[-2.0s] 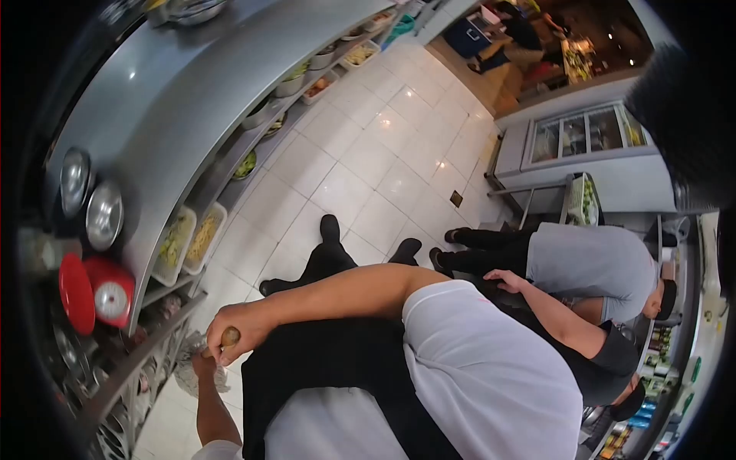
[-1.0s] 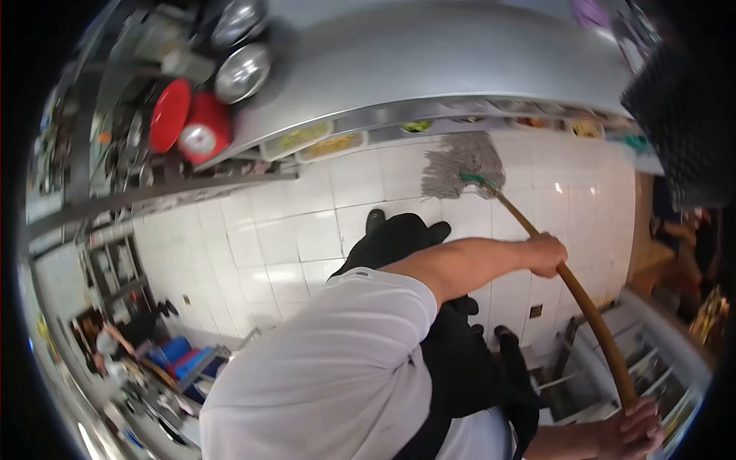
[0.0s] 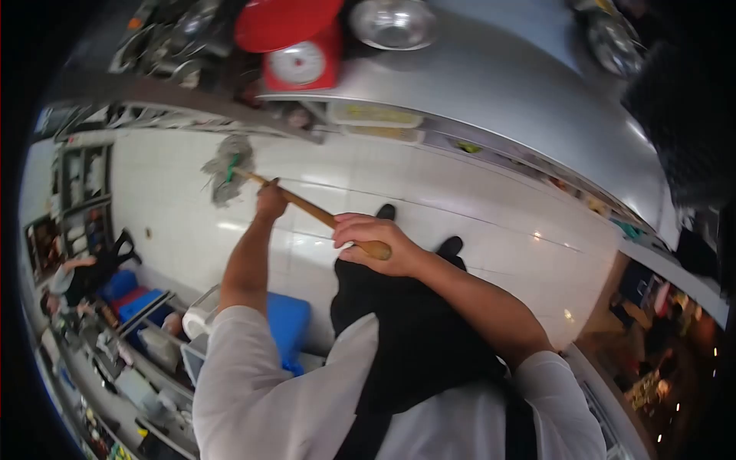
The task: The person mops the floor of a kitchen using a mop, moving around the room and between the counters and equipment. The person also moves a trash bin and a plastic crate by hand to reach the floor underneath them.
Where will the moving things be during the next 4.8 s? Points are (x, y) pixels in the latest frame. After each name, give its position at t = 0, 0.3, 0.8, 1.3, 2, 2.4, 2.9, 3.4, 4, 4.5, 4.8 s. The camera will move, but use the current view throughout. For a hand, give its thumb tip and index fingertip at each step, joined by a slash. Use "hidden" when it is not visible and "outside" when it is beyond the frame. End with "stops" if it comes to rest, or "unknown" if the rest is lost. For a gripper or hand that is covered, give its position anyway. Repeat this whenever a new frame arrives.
string mop with wooden handle: (290, 198) (384, 206) (615, 255) (631, 252) (535, 217) (628, 242) (643, 271) (646, 273) (646, 284) (654, 299) (643, 304)
left hand: (285, 193)/(276, 176) (359, 199)/(360, 183) (598, 281)/(606, 279) (625, 286)/(622, 283) (469, 204)/(466, 191) (592, 221)/(587, 222) (646, 297)/(641, 290) (614, 254)/(610, 253) (620, 264)/(617, 264) (649, 308)/(647, 307) (646, 302)/(643, 301)
right hand: (344, 256)/(341, 244) (482, 275)/(481, 266) (681, 374)/(675, 370) (689, 363)/(685, 359) (618, 281)/(619, 275) (673, 297)/(674, 293) (703, 348)/(701, 345) (693, 323)/(686, 323) (674, 325)/(672, 325) (690, 358)/(685, 359) (693, 357)/(689, 357)

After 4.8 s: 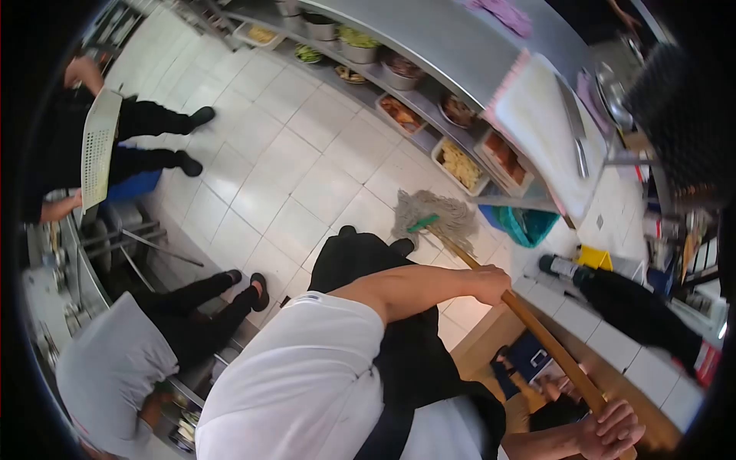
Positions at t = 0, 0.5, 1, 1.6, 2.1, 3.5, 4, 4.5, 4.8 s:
string mop with wooden handle: (465, 256) (316, 173) (302, 130) (211, 77) (186, 87) (203, 107) (395, 157) (372, 155) (340, 134)
left hand: (500, 298)/(496, 295) (322, 165)/(322, 159) (356, 157)/(351, 155) (276, 82)/(268, 89) (223, 95)/(222, 93) (251, 110)/(245, 102) (461, 179)/(466, 175) (430, 180)/(435, 174) (341, 132)/(340, 126)
right hand: (631, 445)/(611, 446) (406, 252)/(397, 255) (459, 201)/(459, 200) (260, 42)/(265, 52) (227, 90)/(223, 85) (281, 99)/(273, 92) (683, 208)/(662, 224) (644, 268)/(628, 276) (432, 191)/(437, 198)

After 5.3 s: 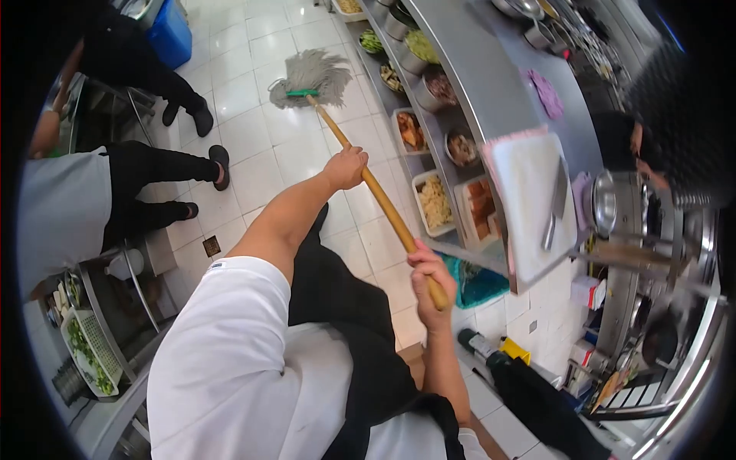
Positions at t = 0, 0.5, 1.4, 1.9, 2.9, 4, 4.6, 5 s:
string mop with wooden handle: (340, 137) (445, 344) (281, 297) (298, 333) (274, 375) (300, 396) (332, 393) (337, 366)
left hand: (361, 171)/(361, 161) (458, 378)/(461, 372) (336, 287)/(338, 283) (340, 327)/(342, 320) (271, 336)/(272, 332) (308, 356)/(307, 355) (326, 343)/(324, 341) (375, 277)/(375, 271)
right hand: (411, 269)/(414, 272) outside (424, 450)/(415, 446) (423, 451)/(419, 445) (367, 449)/(362, 446) (375, 436)/(362, 429) (422, 459)/(419, 438) outside

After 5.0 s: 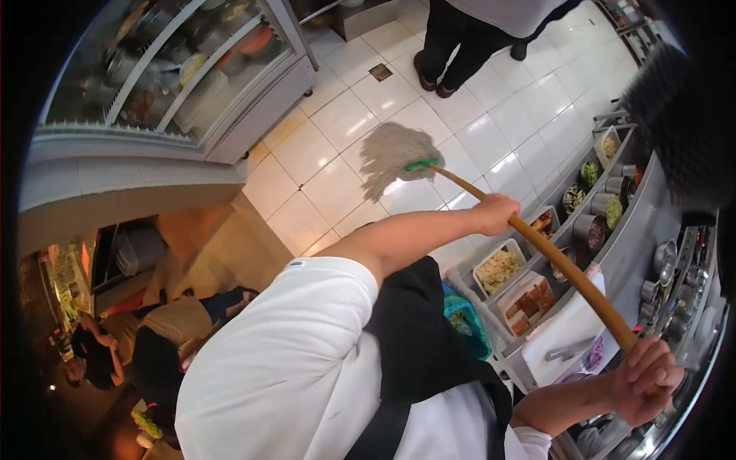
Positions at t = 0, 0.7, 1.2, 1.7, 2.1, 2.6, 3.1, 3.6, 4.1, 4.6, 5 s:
string mop with wooden handle: (474, 191) (346, 275) (333, 332) (417, 370) (481, 349) (426, 396) (403, 430) (424, 453) outside outside outside
left hand: (509, 216)/(514, 214) (408, 288)/(410, 283) (346, 293)/(343, 294) (456, 324)/(455, 324) (514, 325)/(514, 319) (472, 373)/(468, 364) (407, 384)/(400, 384) (455, 403)/(448, 404) (464, 423)/(460, 422) (479, 442)/(477, 441) (500, 444)/(500, 443)
right hand: (662, 407)/(654, 383) (585, 430)/(574, 413) (465, 433)/(450, 421) outside outside outside outside outside outside outside outside

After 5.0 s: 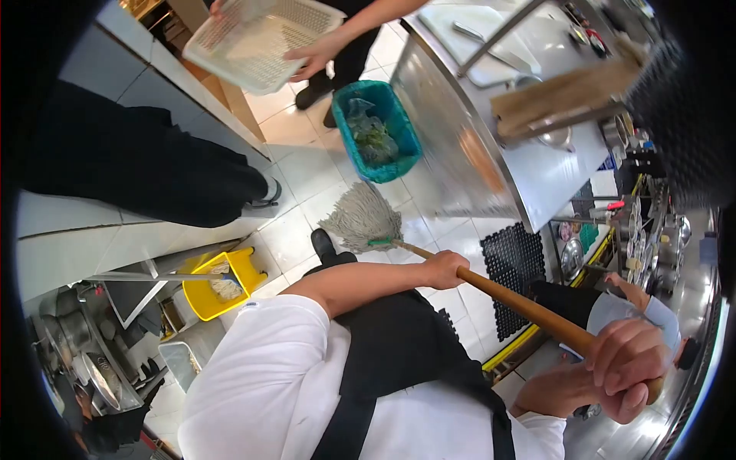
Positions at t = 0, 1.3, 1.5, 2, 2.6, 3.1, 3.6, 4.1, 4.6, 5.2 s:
string mop with wooden handle: (422, 253) (532, 288) (532, 292) (508, 285) (441, 223) (392, 192) (495, 276) (575, 328) (591, 292) (583, 257)
left hand: (461, 278)/(460, 274) (497, 267)/(497, 265) (501, 271)/(498, 271) (509, 292)/(504, 292) (404, 207)/(406, 202) (365, 182)/(367, 170) (447, 259)/(448, 258) (543, 312)/(543, 311) (562, 289)/(567, 287) (563, 280)/(564, 274)
right hand: (633, 388)/(620, 376) (607, 374)/(598, 371) (609, 373)/(600, 372) (637, 361)/(626, 364) (546, 312)/(542, 310) (449, 259)/(449, 256) (595, 352)/(582, 348) (635, 410)/(628, 400) (653, 371)/(645, 368) (594, 333)/(589, 333)

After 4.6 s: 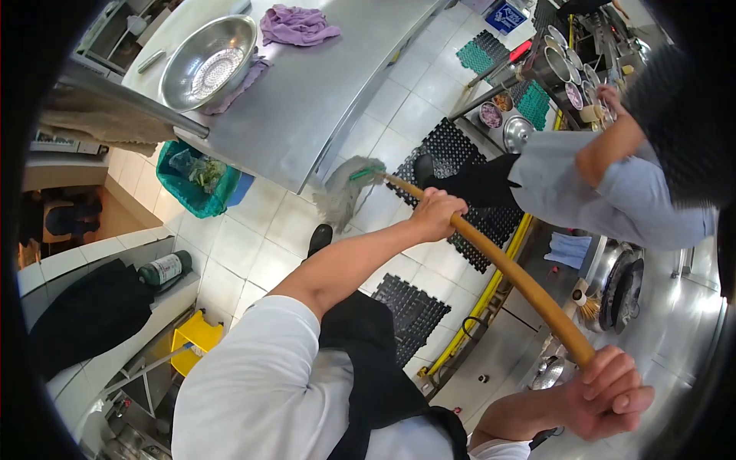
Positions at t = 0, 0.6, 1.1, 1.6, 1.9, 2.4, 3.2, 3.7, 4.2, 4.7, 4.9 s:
string mop with wooden handle: (460, 224) (441, 159) (444, 200) (479, 80) (501, 82) (488, 137) (486, 67) (491, 125) (505, 39) outside outside
left hand: (454, 217)/(460, 211) (458, 200)/(454, 190) (455, 253)/(441, 246) (483, 130)/(479, 123) (529, 146)/(514, 139) (512, 224)/(493, 210) (494, 116)/(489, 110) (500, 209)/(482, 193) (540, 108)/(523, 101) (498, 30)/(495, 24) (496, 31)/(496, 22)
right hand: (638, 416)/(615, 407) (482, 311)/(474, 311) (518, 438)/(513, 425) (501, 154)/(496, 151) (608, 200)/(600, 205) (648, 349)/(644, 328) (516, 115)/(512, 109) (630, 276)/(609, 271) (668, 93)/(656, 87) (518, 17)/(514, 18) (501, 11)/(500, 12)

